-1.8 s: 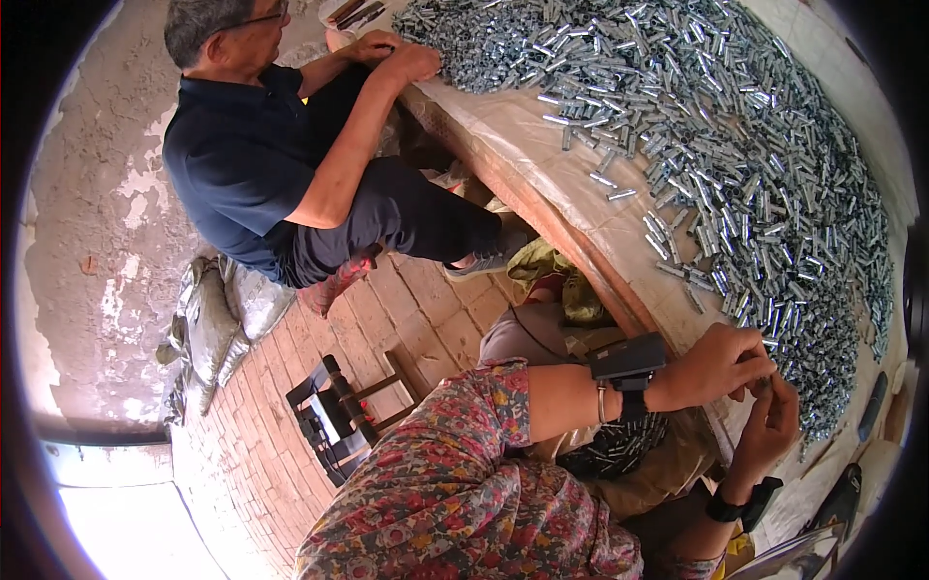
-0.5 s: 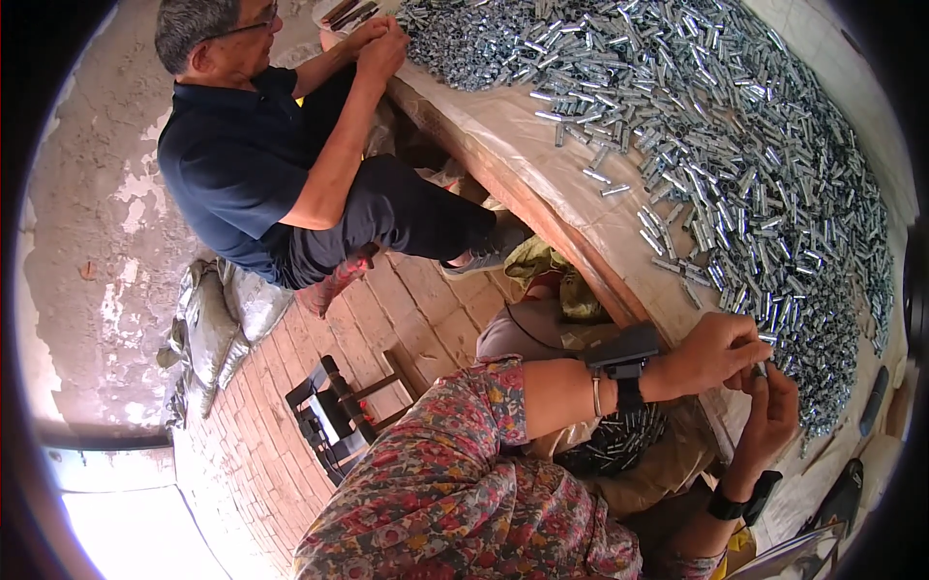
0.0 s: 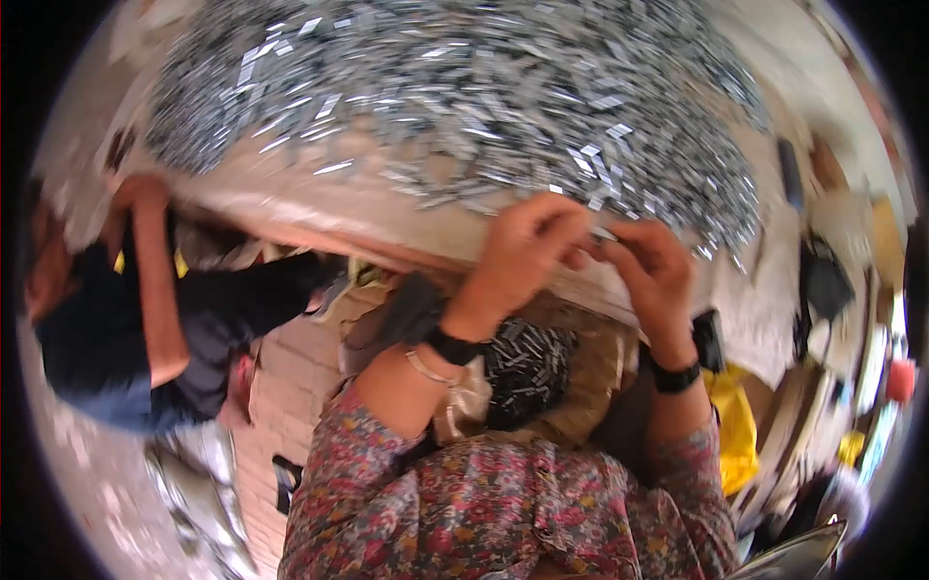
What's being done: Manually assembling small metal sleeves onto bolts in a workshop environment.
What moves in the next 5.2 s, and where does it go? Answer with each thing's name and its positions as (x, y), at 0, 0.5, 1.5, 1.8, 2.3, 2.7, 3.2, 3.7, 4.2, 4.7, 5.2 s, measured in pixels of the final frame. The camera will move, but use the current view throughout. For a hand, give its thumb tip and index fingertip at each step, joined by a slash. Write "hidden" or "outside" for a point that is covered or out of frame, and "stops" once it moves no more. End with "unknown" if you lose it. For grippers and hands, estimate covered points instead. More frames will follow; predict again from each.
long silver metal sleeve: hidden hidden hidden hidden hidden (567, 195) (567, 216) (590, 228) (575, 221) (588, 237) (582, 299)
small silver metal cap: hidden hidden hidden hidden hidden hidden (624, 235) (606, 241) (602, 244) (601, 243) hidden
left hand: (590, 221)/(594, 227) (578, 207)/(580, 217) (519, 201)/(513, 189) (517, 217)/(511, 206) (529, 207)/(529, 197) (563, 214)/(559, 205) (562, 223)/(566, 213) (582, 234)/(590, 209) (568, 210)/(569, 201) (578, 228)/(580, 223) (576, 279)/(574, 281)
right hand: (614, 248)/(615, 235) (642, 222)/(644, 213) (649, 210)/(656, 201) (655, 221)/(658, 210) (653, 223)/(655, 210) (642, 227)/(649, 219) (627, 242)/(631, 232) (611, 252)/(607, 238) (605, 258)/(604, 240) (606, 257)/(602, 238) (600, 322)/(587, 318)

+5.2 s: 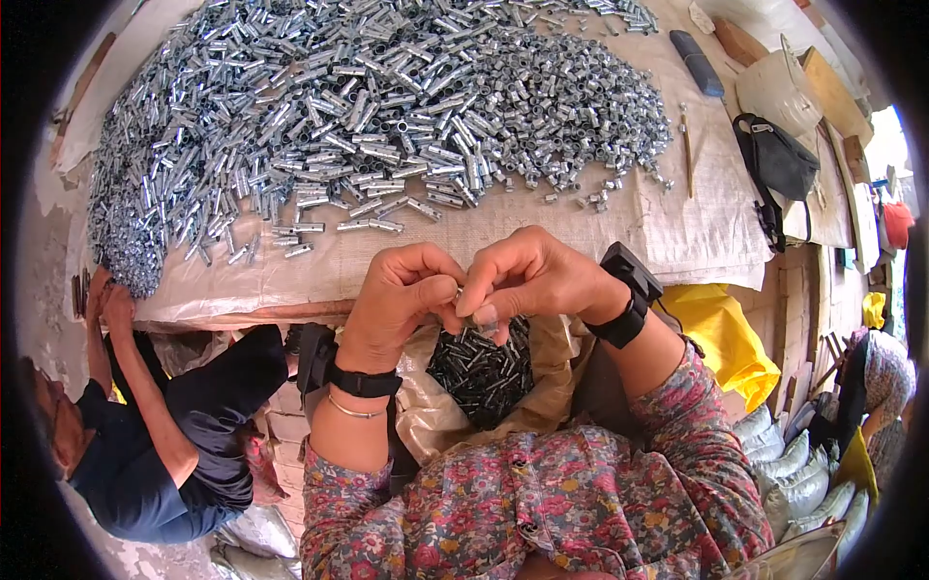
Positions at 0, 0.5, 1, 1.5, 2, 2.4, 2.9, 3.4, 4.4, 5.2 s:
long silver metal sleeve: (422, 209) (422, 209) (440, 206) (466, 230) (481, 246) (467, 298) hidden hidden hidden hidden
small silver metal cap: hidden hidden (544, 183) (492, 220) (496, 243) hidden hidden hidden hidden hidden
long silver metal sleeve: hidden hidden hidden (395, 208) (395, 208) (395, 208) (384, 215) (374, 221) (468, 238) (479, 283)
small silver metal cap: hidden hidden hidden hidden hidden hidden (560, 194) (516, 204) (488, 232) hidden
left hand: (448, 277)/(454, 277) (456, 259)/(456, 249) (435, 217)/(434, 204) (467, 238)/(463, 225) (463, 249)/(464, 244) (458, 285)/(459, 283) (403, 238)/(404, 226) (375, 229)/(374, 211) (464, 248)/(459, 239) (460, 268)/(464, 266)
right hand: (481, 312)/(467, 313) (543, 190)/(546, 184) (542, 193)/(545, 181) (502, 232)/(498, 214) (499, 248)/(496, 232) (487, 288)/(483, 283) (557, 200)/(559, 186) (526, 203)/(523, 197) (495, 238)/(485, 224) (488, 271)/(482, 270)

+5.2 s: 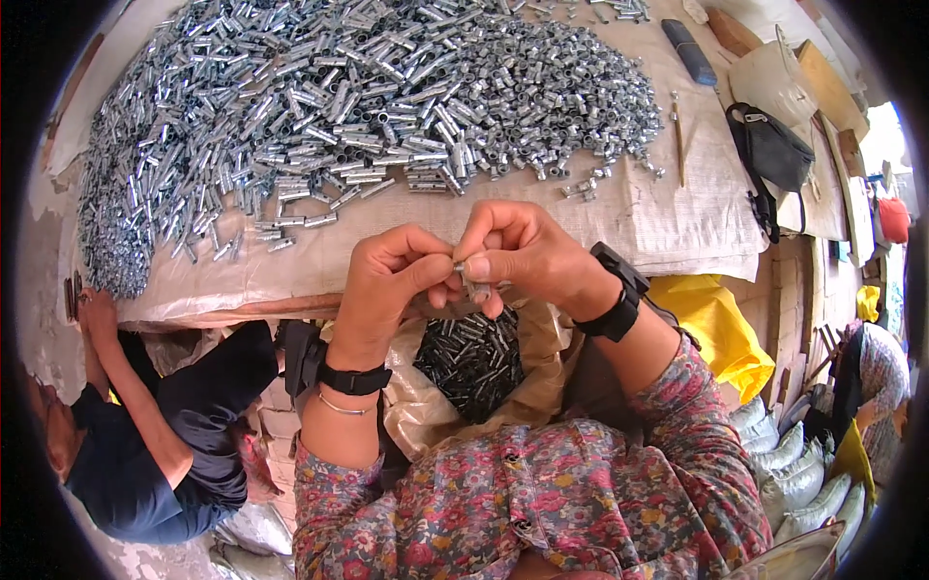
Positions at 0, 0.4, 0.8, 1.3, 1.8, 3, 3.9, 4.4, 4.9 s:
long silver metal sleeve: (462, 273) (476, 286) hidden hidden hidden hidden hidden hidden hidden
long silver metal sleeve: (377, 187) (377, 187) (379, 186) (404, 191) (420, 216) (461, 281) hidden hidden hidden
small silver metal cap: hidden hidden hidden (482, 212) (453, 223) hidden hidden hidden hidden
long silver metal sleeve: hidden hidden hidden hidden hidden hidden (391, 191) (460, 225) (462, 242)
small silver metal cap: hidden hidden hidden hidden hidden hidden (508, 201) (477, 223) (475, 241)
left hand: (445, 257)/(449, 255) (462, 274)/(462, 272) (379, 202)/(376, 190) (402, 206)/(404, 183) (426, 213)/(424, 193) (454, 270)/(454, 269) (393, 205)/(386, 196) (451, 231)/(455, 220) (446, 239)/(455, 235)
right hand: (472, 260)/(467, 259) (534, 184)/(544, 177) (541, 181)/(545, 176) (489, 215)/(488, 203) (463, 233)/(461, 218) (527, 208)/(534, 196) (519, 210)/(507, 192) (486, 225)/(475, 214) (485, 243)/(475, 230)

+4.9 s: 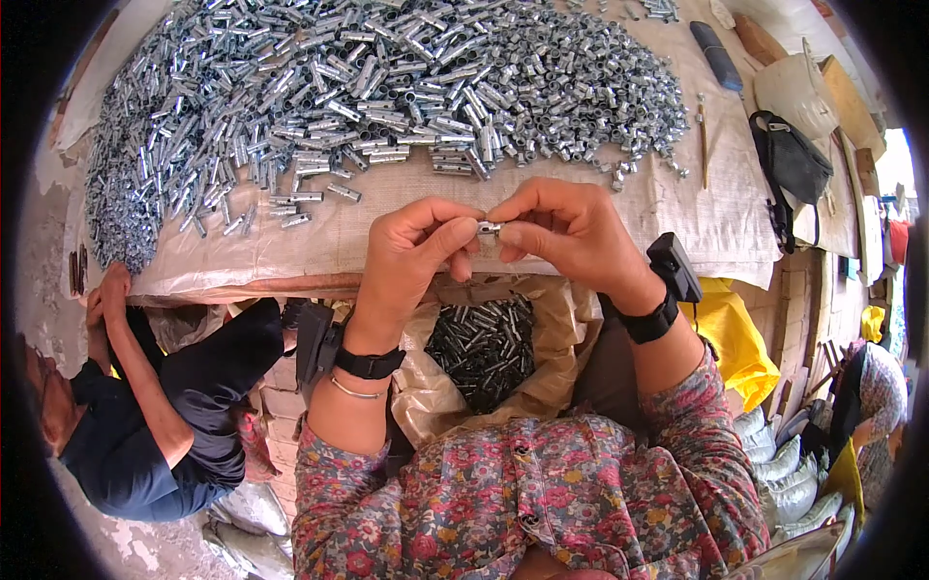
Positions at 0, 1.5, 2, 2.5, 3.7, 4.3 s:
long silver metal sleeve: hidden (380, 178) (459, 205) (479, 215) hidden hidden
left hand: (469, 225)/(477, 221) (377, 196)/(373, 172) (451, 214)/(464, 188) (461, 216)/(473, 213) (308, 212)/(299, 180) (336, 207)/(326, 182)
right hand: (508, 230)/(498, 216) (574, 169)/(579, 163) (512, 199)/(502, 192) (505, 208)/(496, 204) (606, 159)/(617, 138) (563, 151)/(562, 138)

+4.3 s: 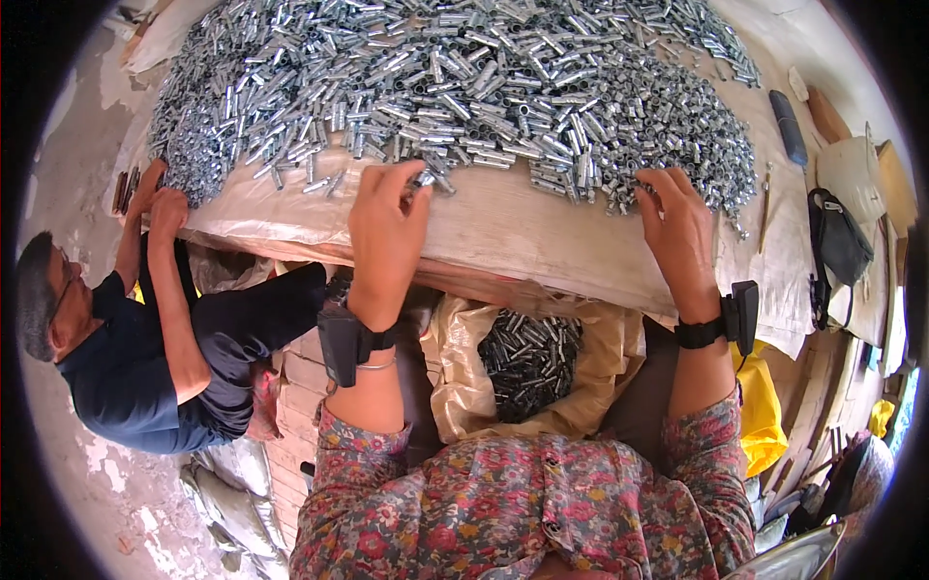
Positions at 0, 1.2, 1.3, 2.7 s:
long silver metal sleeve: (422, 178) (521, 200) (520, 201) (557, 263)
small silver metal cap: hidden (611, 207) (610, 207) (569, 265)
left hand: (427, 194)/(423, 168) (520, 209)/(526, 186) (521, 207)/(525, 185) (542, 247)/(545, 243)
right hand: (646, 193)/(646, 181) (630, 215)/(627, 203) (625, 217)/(622, 205) (578, 273)/(573, 261)

